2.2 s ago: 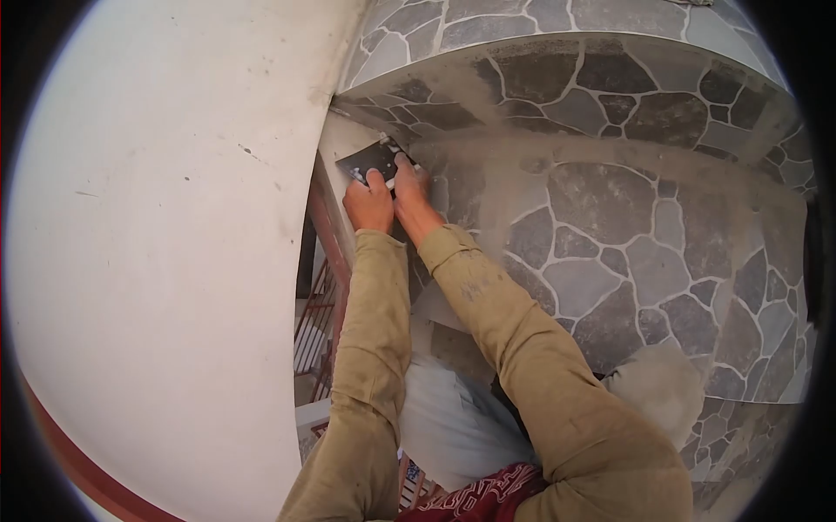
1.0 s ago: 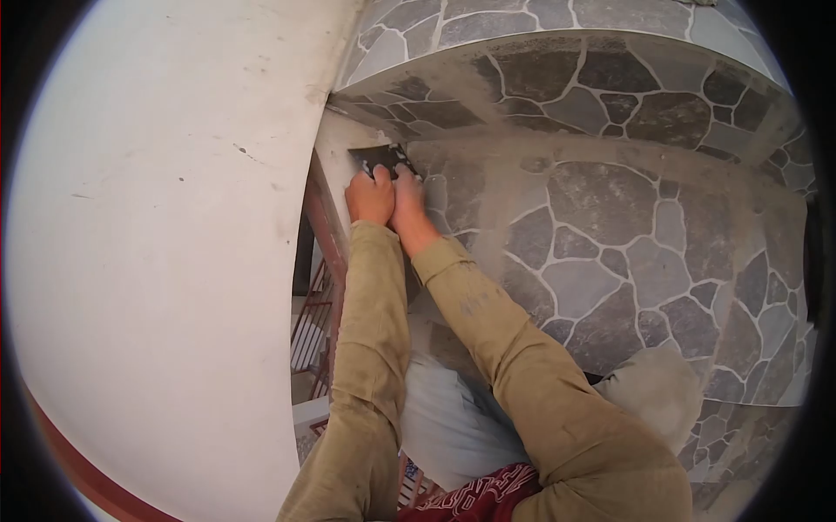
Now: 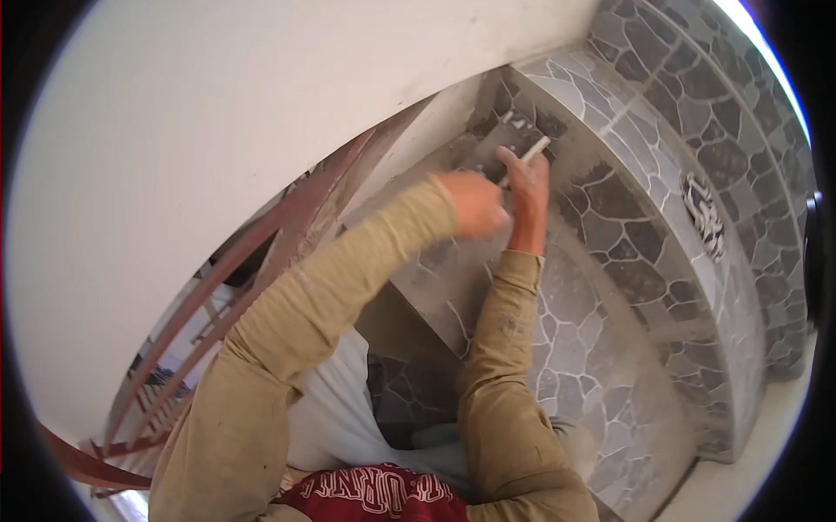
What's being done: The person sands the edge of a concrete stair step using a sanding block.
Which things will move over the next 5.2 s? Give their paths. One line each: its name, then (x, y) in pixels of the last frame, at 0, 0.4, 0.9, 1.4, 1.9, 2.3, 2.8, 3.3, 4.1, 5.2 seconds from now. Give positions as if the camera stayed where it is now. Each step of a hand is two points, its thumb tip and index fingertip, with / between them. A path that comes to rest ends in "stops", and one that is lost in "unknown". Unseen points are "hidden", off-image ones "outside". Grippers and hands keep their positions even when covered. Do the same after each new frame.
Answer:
dark flat scraper with white handle: (512, 147) (518, 142) (477, 139) (476, 138) (462, 144) (420, 140) (409, 170) (429, 179) (539, 108) (523, 106)
left hand: (497, 217)/(476, 219) (455, 471)/(462, 463) (445, 430)/(456, 423) (449, 430)/(461, 423) (425, 426)/(436, 419) (405, 385)/(406, 374) (422, 397)/(426, 387) (411, 386)/(417, 374) (536, 143)/(532, 98) (528, 131)/(511, 99)
right hand: (501, 150)/(507, 148) (524, 154)/(531, 146) (486, 141)/(489, 138) (485, 139)/(489, 136) (456, 131)/(457, 139) (428, 122)/(422, 127) (407, 157)/(407, 161) (436, 164)/(437, 169) (542, 121)/(542, 119) (624, 132)/(632, 139)

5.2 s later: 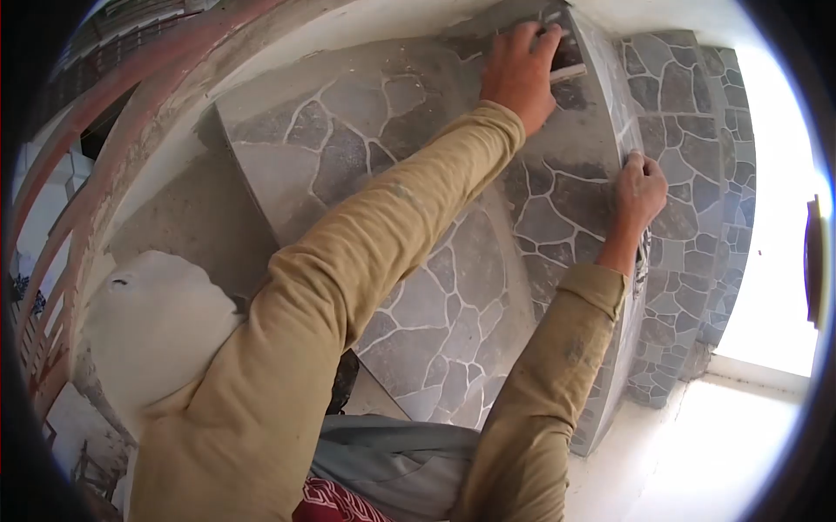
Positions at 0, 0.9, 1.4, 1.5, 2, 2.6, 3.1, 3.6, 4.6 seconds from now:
dark flat scraper with white handle: (555, 55) (537, 25) (529, 51) (527, 24) (545, 75) (529, 28) (530, 86) (513, 30) (525, 30)
left hand: (539, 82)/(549, 39) (531, 52)/(539, 13) (528, 76)/(539, 34) (526, 55)/(537, 11) (541, 84)/(559, 44) (528, 61)/(546, 9) (528, 105)/(552, 70) (513, 54)/(525, 13) (524, 51)/(533, 16)

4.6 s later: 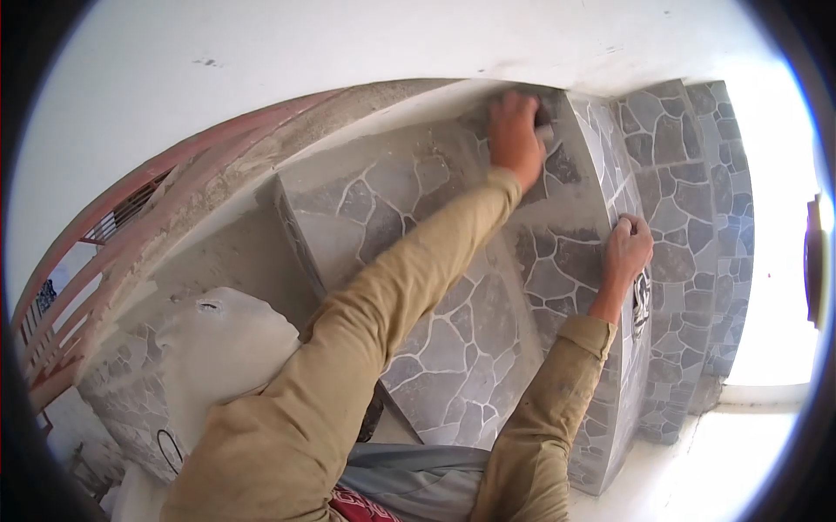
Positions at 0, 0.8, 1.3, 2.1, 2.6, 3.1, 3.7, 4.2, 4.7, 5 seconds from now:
dark flat scraper with white handle: (529, 116) (509, 116) (491, 124) (489, 123) (486, 134) (487, 117) (499, 123) (492, 119) (514, 145) (516, 145)
left hand: (529, 135)/(536, 104) (512, 133)/(514, 100) (502, 149)/(496, 122) (497, 139)/(495, 118) (495, 147)/(494, 122) (491, 132)/(492, 110) (502, 144)/(510, 113) (491, 138)/(502, 109) (513, 159)/(524, 133) (514, 157)/(525, 129)

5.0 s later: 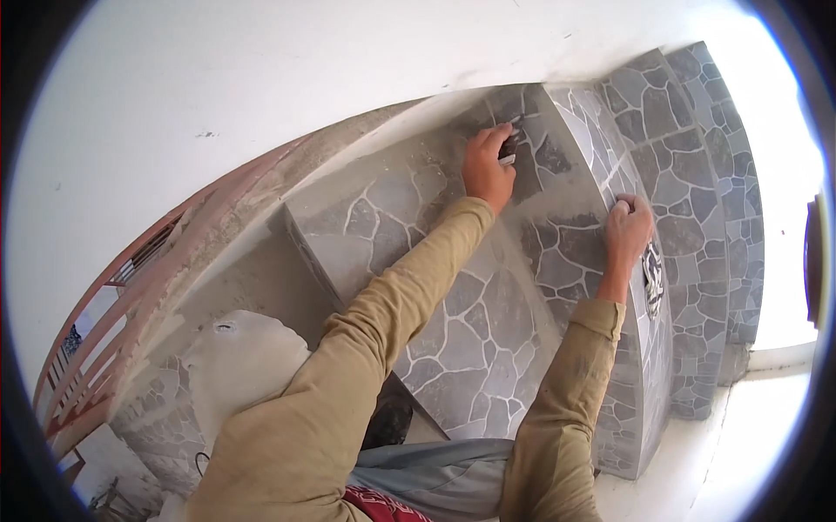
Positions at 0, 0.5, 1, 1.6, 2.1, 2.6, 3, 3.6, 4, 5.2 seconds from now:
dark flat scraper with white handle: (503, 144) (504, 130) (501, 105) (503, 104) (513, 147) (503, 114) (523, 135) (503, 121) (499, 116) (474, 137)
left hand: (504, 156)/(509, 127) (503, 148)/(510, 116) (505, 121)/(505, 90) (505, 118)/(509, 85) (512, 162)/(521, 131) (500, 134)/(515, 100) (521, 150)/(531, 121) (506, 141)/(505, 104) (501, 132)/(503, 101) (464, 130)/(472, 132)

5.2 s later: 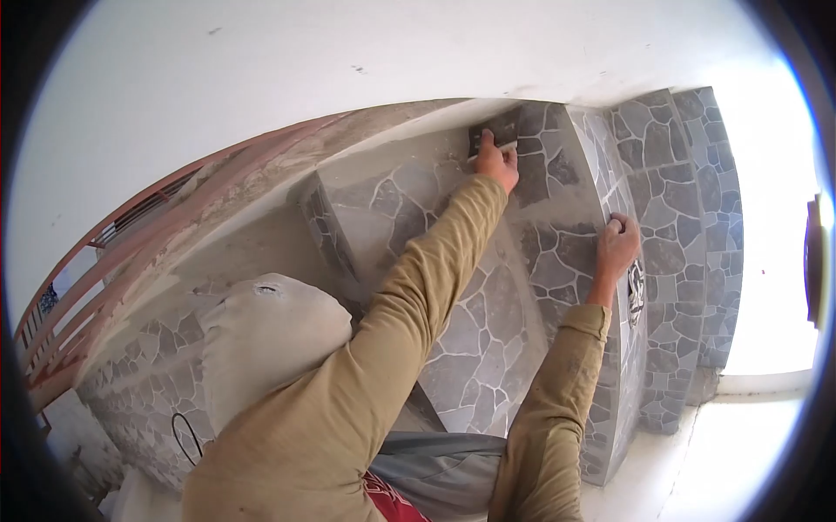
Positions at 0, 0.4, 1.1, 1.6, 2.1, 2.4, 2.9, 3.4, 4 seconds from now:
dark flat scraper with white handle: (494, 141) (501, 150) (498, 148) (503, 151) (492, 138) (509, 157) (532, 185) (505, 148) (494, 137)
left hand: (486, 133)/(492, 137) (491, 137)/(500, 139) (488, 137)/(496, 141) (496, 141)/(504, 145) (484, 139)/(495, 142) (493, 146)/(515, 161) (519, 175)/(541, 188) (637, 439)/(621, 427) outside/(577, 517)
right hand: (619, 223)/(616, 216) (620, 221)/(616, 216) (619, 222)/(615, 216) (620, 222)/(616, 215) (620, 223)/(616, 216) (624, 217)/(624, 211) (534, 185)/(520, 201) (502, 146)/(510, 159) (489, 138)/(497, 155)

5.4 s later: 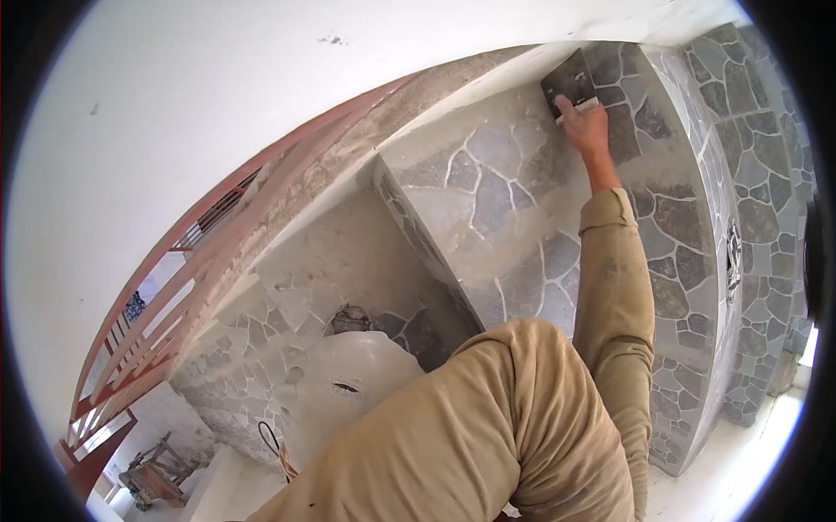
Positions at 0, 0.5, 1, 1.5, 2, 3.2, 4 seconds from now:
dark flat scraper with white handle: (570, 86) (588, 114) (563, 104) (526, 136) (538, 152) (554, 105) (548, 139)
right hand: (560, 97)/(567, 108) (602, 130)/(605, 117) (574, 121)/(571, 109) (535, 139)/(538, 124) (547, 152)/(547, 153) (568, 123)/(567, 117) (552, 130)/(553, 137)

